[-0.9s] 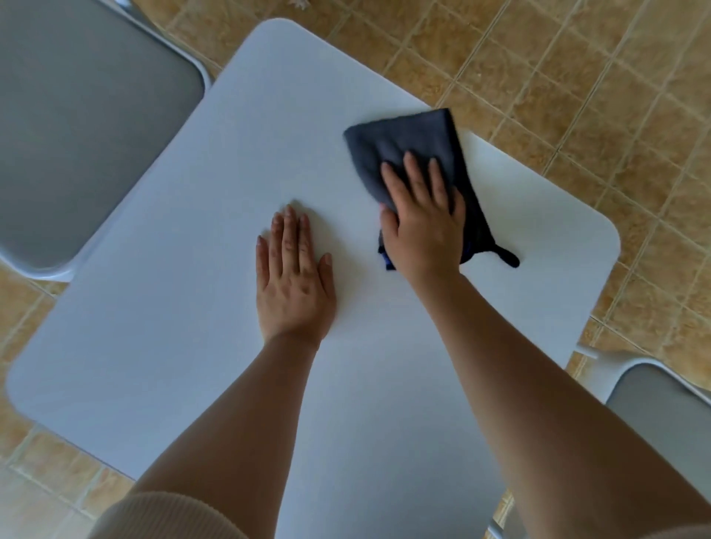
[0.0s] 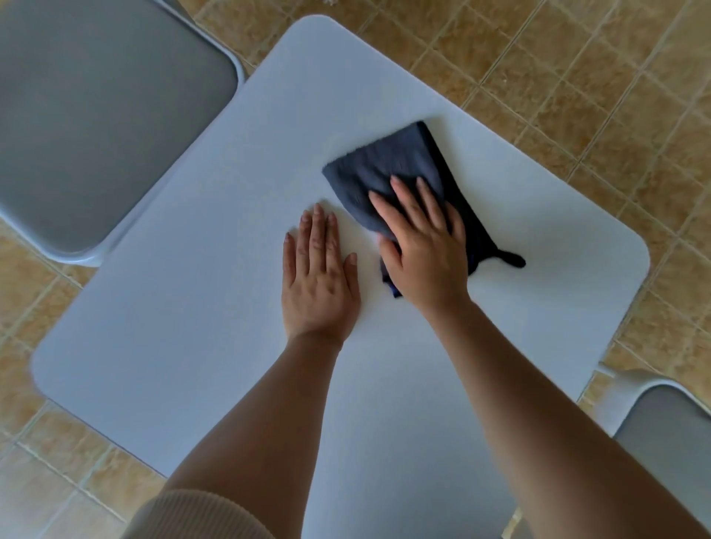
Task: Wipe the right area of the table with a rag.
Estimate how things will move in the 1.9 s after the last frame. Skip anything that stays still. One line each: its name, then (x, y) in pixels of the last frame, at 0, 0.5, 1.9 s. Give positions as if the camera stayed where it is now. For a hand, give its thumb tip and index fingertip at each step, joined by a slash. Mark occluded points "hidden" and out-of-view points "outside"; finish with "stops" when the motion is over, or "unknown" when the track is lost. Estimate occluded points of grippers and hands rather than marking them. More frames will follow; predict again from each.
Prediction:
dark gray rag: (411, 202) (397, 243) (357, 461)
left hand: (344, 253)/(318, 215) (321, 297)/(288, 260) (325, 475)/(312, 428)
right hand: (395, 233)/(387, 200) (366, 261)/(367, 225) (360, 499)/(352, 445)

